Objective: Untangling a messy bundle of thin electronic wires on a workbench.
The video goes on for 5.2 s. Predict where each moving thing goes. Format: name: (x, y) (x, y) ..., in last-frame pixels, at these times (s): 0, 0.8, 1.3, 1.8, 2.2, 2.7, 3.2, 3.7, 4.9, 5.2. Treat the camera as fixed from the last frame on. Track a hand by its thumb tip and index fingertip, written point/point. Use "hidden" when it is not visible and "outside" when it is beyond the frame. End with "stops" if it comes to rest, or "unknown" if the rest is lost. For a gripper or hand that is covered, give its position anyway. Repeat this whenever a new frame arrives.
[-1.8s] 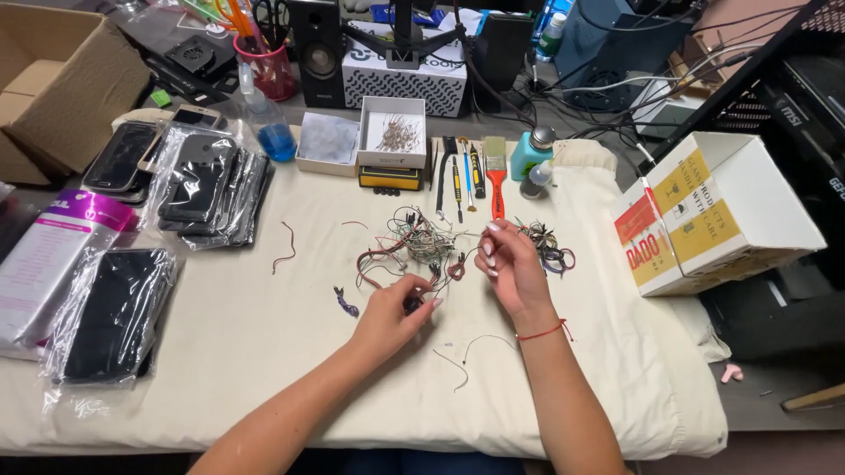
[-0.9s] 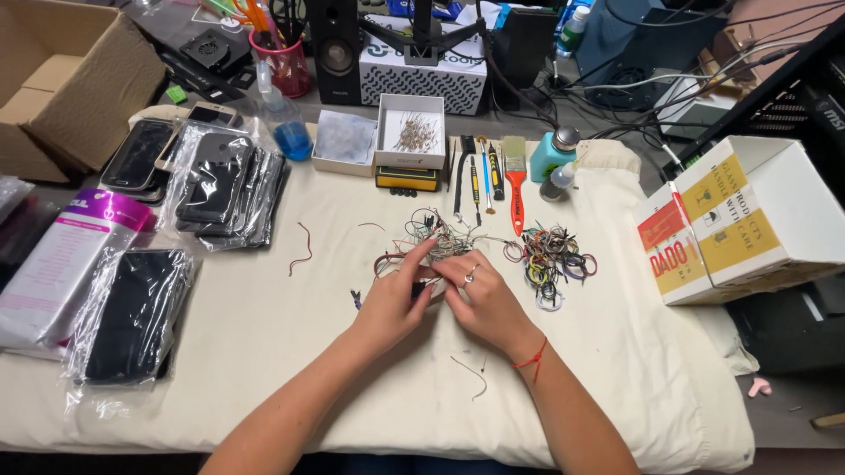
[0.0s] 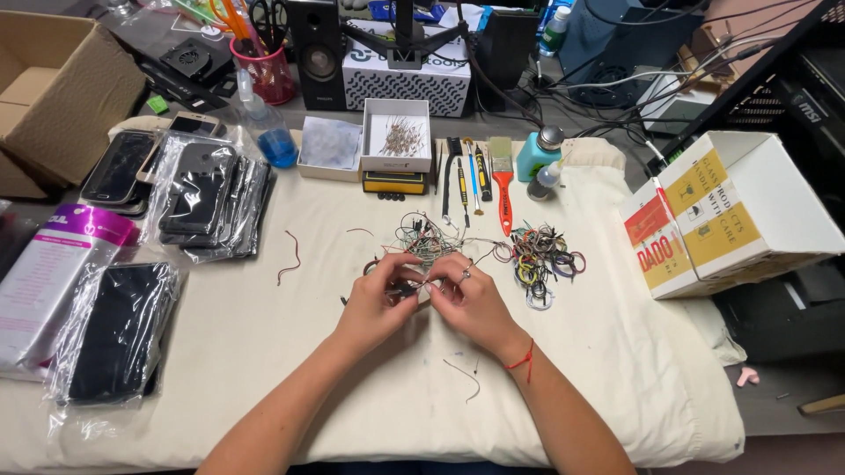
black plug with thin leads: (400, 288) (410, 272) (388, 254) (388, 253) (387, 249) (380, 249) (391, 247) (407, 260) (581, 229) (582, 230)
left hand: (416, 298)/(421, 264) (421, 284)/(409, 266) (405, 264)/(395, 252) (403, 261)/(404, 260) (399, 253)/(403, 258) (395, 247)/(402, 257) (402, 252)/(405, 258) (416, 273)/(419, 254) (401, 265)/(402, 256) (377, 245)/(375, 240)
right hand: (431, 286)/(427, 279) (435, 282)/(434, 277) (466, 262)/(464, 257) (472, 256)/(469, 251) (469, 255)/(468, 252) (477, 251)/(476, 247) (503, 239)/(504, 234) (427, 281)/(429, 255) (593, 248)/(595, 243) (590, 238)/(597, 228)

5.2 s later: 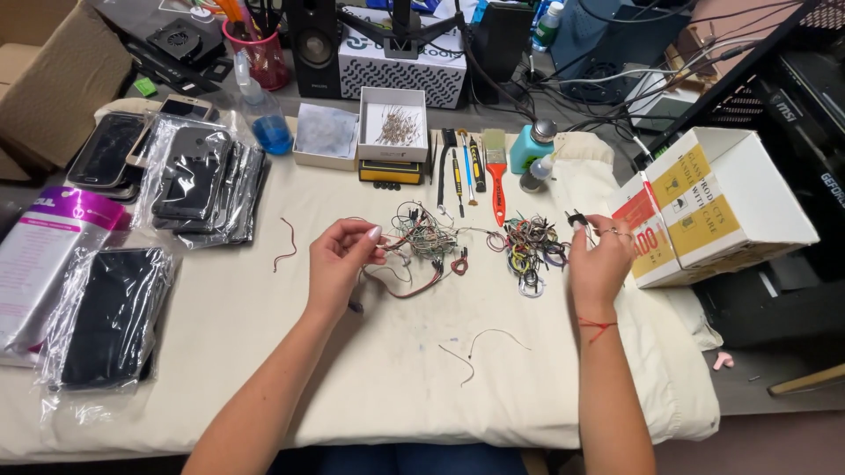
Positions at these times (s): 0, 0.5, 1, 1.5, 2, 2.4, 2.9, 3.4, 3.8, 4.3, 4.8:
left hand: (378, 233)/(375, 228) (394, 258)/(389, 260) (388, 246)/(400, 244) (407, 272)/(414, 267) (394, 270)/(408, 278) (389, 242)/(389, 206) (406, 265)/(422, 242) (421, 280)/(443, 273) (427, 300)/(443, 288) (430, 289)/(442, 288) (416, 272)/(427, 260)
right hand: (583, 229)/(589, 219) (404, 287)/(401, 270) (403, 269)/(402, 261) (503, 221)/(503, 220) (468, 229)/(468, 226) (407, 286)/(403, 286) (419, 282)/(416, 281) (451, 255)/(449, 257) (456, 259)/(453, 261) (469, 248)/(465, 248) (436, 256)/(432, 253)

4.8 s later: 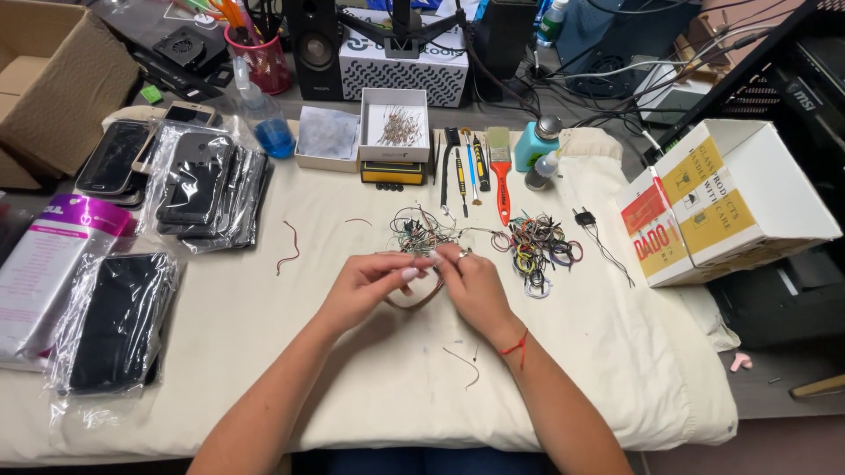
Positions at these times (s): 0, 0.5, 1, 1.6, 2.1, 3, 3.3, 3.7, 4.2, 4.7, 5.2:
left hand: (416, 276)/(428, 263) (416, 261)/(424, 246) (415, 278)/(428, 267) (431, 304)/(442, 301) (412, 274)/(424, 270) (413, 266)/(414, 253) (409, 261)/(411, 251) (390, 249)/(394, 239) (403, 256)/(406, 245) (415, 267)/(418, 258) (398, 248)/(397, 241)
right hand: (438, 259)/(434, 256) (418, 294)/(418, 295) (426, 275)/(429, 276) (442, 259)/(455, 266) (433, 264)/(432, 255) (425, 270)/(425, 261) (414, 285)/(413, 272) (429, 293)/(421, 257) (431, 266)/(431, 246) (430, 270)/(426, 259) (427, 270)/(426, 260)

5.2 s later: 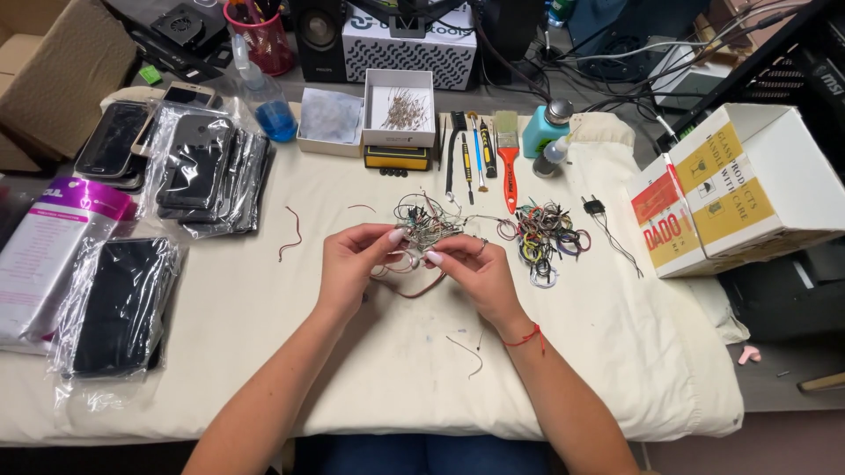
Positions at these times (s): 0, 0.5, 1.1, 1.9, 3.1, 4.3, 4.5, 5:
left hand: (401, 236)/(400, 229) (407, 245)/(402, 234) (420, 258)/(413, 252) (418, 259)/(411, 249) (417, 254)/(407, 250) (397, 237)/(396, 239) (398, 232)/(397, 231) (418, 253)/(423, 249)
right hand: (430, 258)/(429, 248) (439, 251)/(438, 240) (434, 245)/(434, 238) (426, 264)/(423, 255) (423, 270)/(426, 255) (530, 207)/(518, 206) (464, 242)/(461, 237) (425, 268)/(422, 258)

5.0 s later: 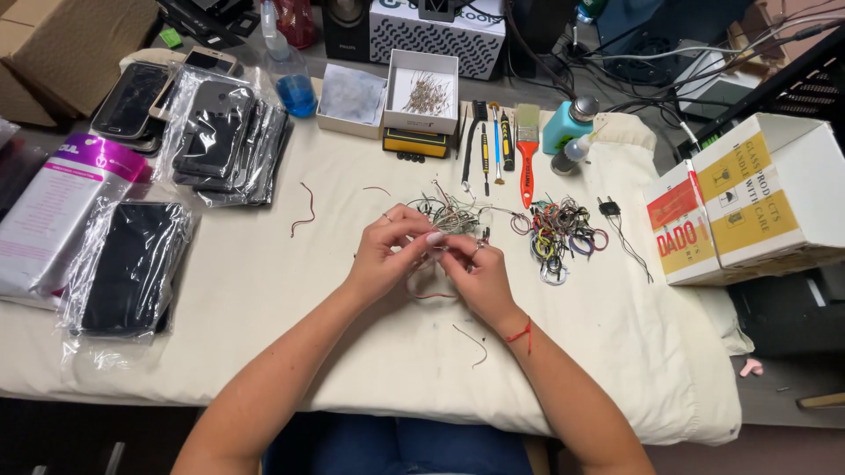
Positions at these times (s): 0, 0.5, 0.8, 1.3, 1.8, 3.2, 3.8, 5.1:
tangled bundle of thin wires: (446, 219) (447, 223) (442, 220) (441, 220) (440, 224) (441, 228) stops
long white wire with white connector: hidden (432, 259) (435, 252) (432, 255) (451, 256) (464, 197) (510, 189) (678, 286)
left hand: (435, 237)/(439, 233) (421, 219)/(426, 223) (438, 254)/(435, 243) (426, 250)/(426, 243) (422, 244)/(415, 235) (427, 255)/(433, 237) (419, 246)/(423, 240) (424, 232)/(427, 230)
right hand: (439, 254)/(436, 243) (431, 258)/(436, 251) (438, 247)/(438, 244) (434, 266)/(437, 248) (460, 262)/(456, 243) (460, 199)/(472, 197) (549, 164)/(557, 147) outside

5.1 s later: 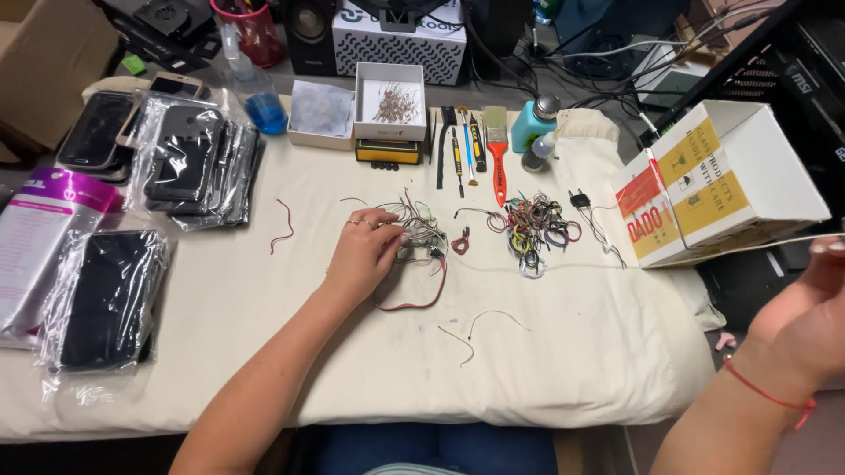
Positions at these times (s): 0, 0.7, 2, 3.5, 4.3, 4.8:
long white wire with white connector: (647, 268) (451, 326) (409, 238) (417, 248) (409, 246) (442, 247)
left hand: (402, 237)/(406, 234) (401, 247)/(425, 226) (403, 244)/(413, 224) (413, 253)/(421, 236) (405, 240)/(409, 220) (413, 255)/(425, 241)
right hand: (841, 238)/(838, 235) (485, 251)/(475, 233) (418, 246)/(410, 243) (420, 253)/(421, 254) (411, 255)/(409, 259) (434, 246)/(434, 243)

